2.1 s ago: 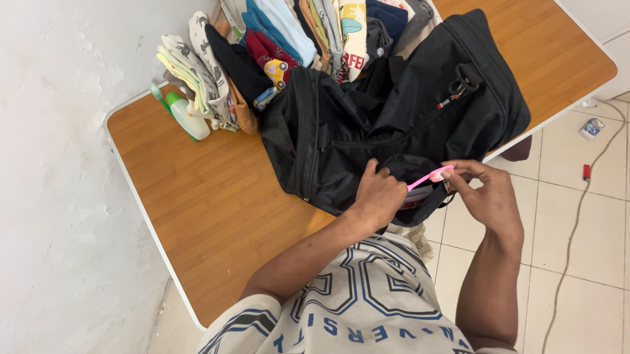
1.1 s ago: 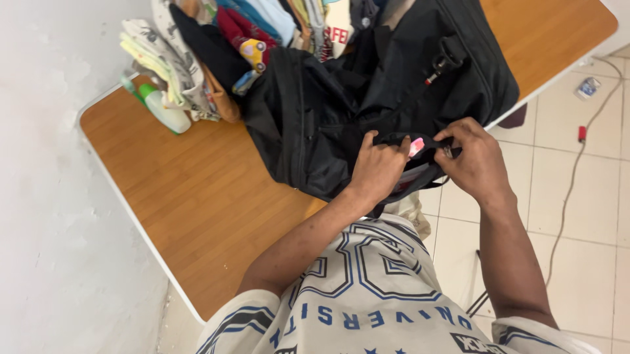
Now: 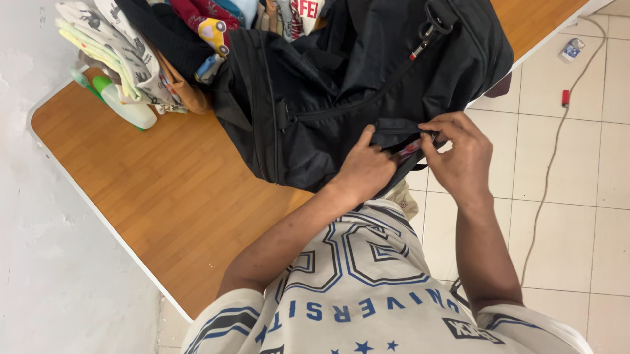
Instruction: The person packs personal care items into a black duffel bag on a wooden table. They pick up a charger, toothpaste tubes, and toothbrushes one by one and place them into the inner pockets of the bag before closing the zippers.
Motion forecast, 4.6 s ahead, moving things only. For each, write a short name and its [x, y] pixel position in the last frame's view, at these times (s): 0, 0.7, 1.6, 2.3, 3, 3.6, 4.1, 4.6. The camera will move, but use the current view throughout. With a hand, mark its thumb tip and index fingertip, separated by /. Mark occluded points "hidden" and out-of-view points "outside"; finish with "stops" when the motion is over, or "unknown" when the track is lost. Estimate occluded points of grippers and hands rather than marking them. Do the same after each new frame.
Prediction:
pink toothbrush: [405, 151] [395, 166] stops
green toothbrush: [96, 93] [96, 93] [96, 93] [96, 93] [96, 93] [96, 93] [96, 93] [99, 109]
black duffel bag: [362, 90] [357, 91] [384, 111] stops
left hand: [390, 164]/[395, 159] [359, 169]/[365, 148] [276, 147]/[274, 126] [181, 125]/[167, 109] [126, 151]/[112, 144] [132, 154]/[125, 140] [137, 155]/[130, 144] [140, 152]/[131, 144]
right hand: [424, 134]/[424, 124] [392, 185]/[403, 183] [294, 154]/[282, 127] [173, 150]/[153, 106] [172, 151]/[154, 134] [156, 147]/[133, 126] [147, 151]/[129, 137] [147, 144]/[143, 128]

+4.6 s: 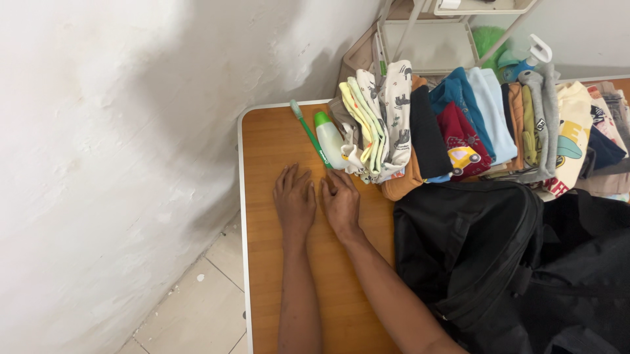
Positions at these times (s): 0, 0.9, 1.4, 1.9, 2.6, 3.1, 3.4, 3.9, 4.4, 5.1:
green toothbrush: [311, 137] [312, 139] [316, 142] [308, 155] [300, 194] [345, 186] [370, 194] [461, 267] [534, 307] outside
left hand: [311, 184]/[308, 173] [312, 186]/[308, 175] [314, 187]/[309, 176] [313, 187]/[303, 169] [271, 178]/[254, 166] [344, 189]/[345, 177] [363, 197]/[373, 192] [422, 264]/[437, 250] [484, 310]/[496, 284] [532, 350]/[561, 333]
right hand: [322, 182]/[327, 167] [328, 181]/[332, 170] [324, 179]/[329, 167] [328, 185]/[330, 182] [334, 224]/[336, 215] [334, 246]/[344, 233] [382, 242]/[388, 222] [490, 273]/[502, 248] [574, 309]/[600, 296] outside

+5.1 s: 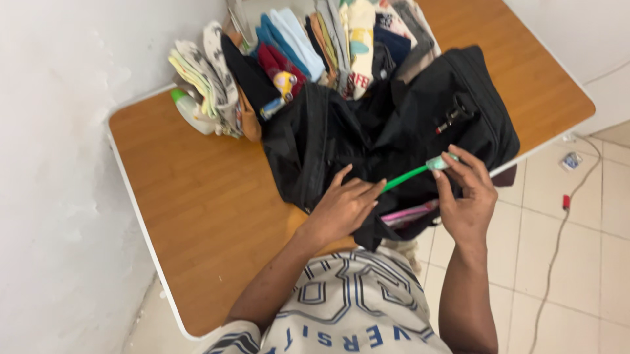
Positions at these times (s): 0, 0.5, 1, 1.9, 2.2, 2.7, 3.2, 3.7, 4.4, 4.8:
green toothbrush: [402, 179] [420, 185] [428, 191] [418, 206] [416, 209] [423, 200] [435, 203] [437, 196] hidden hidden
left hand: [373, 204]/[384, 181] [386, 209]/[395, 190] [387, 214]/[399, 195] [412, 209]/[415, 189] [417, 216]/[426, 195] [428, 208]/[425, 193] [424, 209]/[427, 201] [424, 202]/[422, 203] [456, 196]/[464, 188] [455, 197]/[462, 188]
right hand: [436, 172]/[442, 155] [457, 181]/[466, 164] [471, 186]/[481, 171] [427, 210]/[432, 196] [422, 210]/[428, 197] [444, 203]/[446, 180] [457, 194]/[461, 182] [454, 195]/[459, 190] [460, 198]/[464, 192] [467, 198]/[467, 194]

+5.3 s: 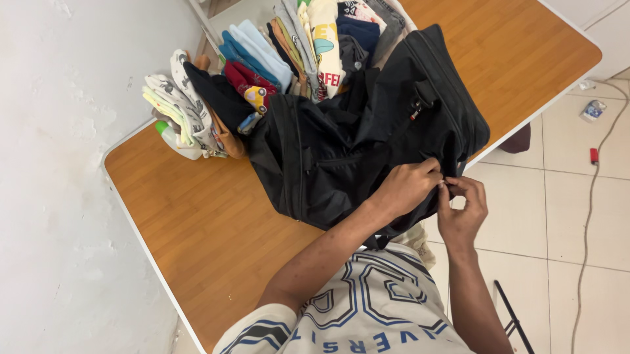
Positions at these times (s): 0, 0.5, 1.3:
left hand: [432, 183]/[436, 177] [431, 196]/[439, 184] [412, 197]/[414, 194]
right hand: [439, 185]/[448, 178] [437, 196]/[441, 191] [431, 193]/[423, 178]

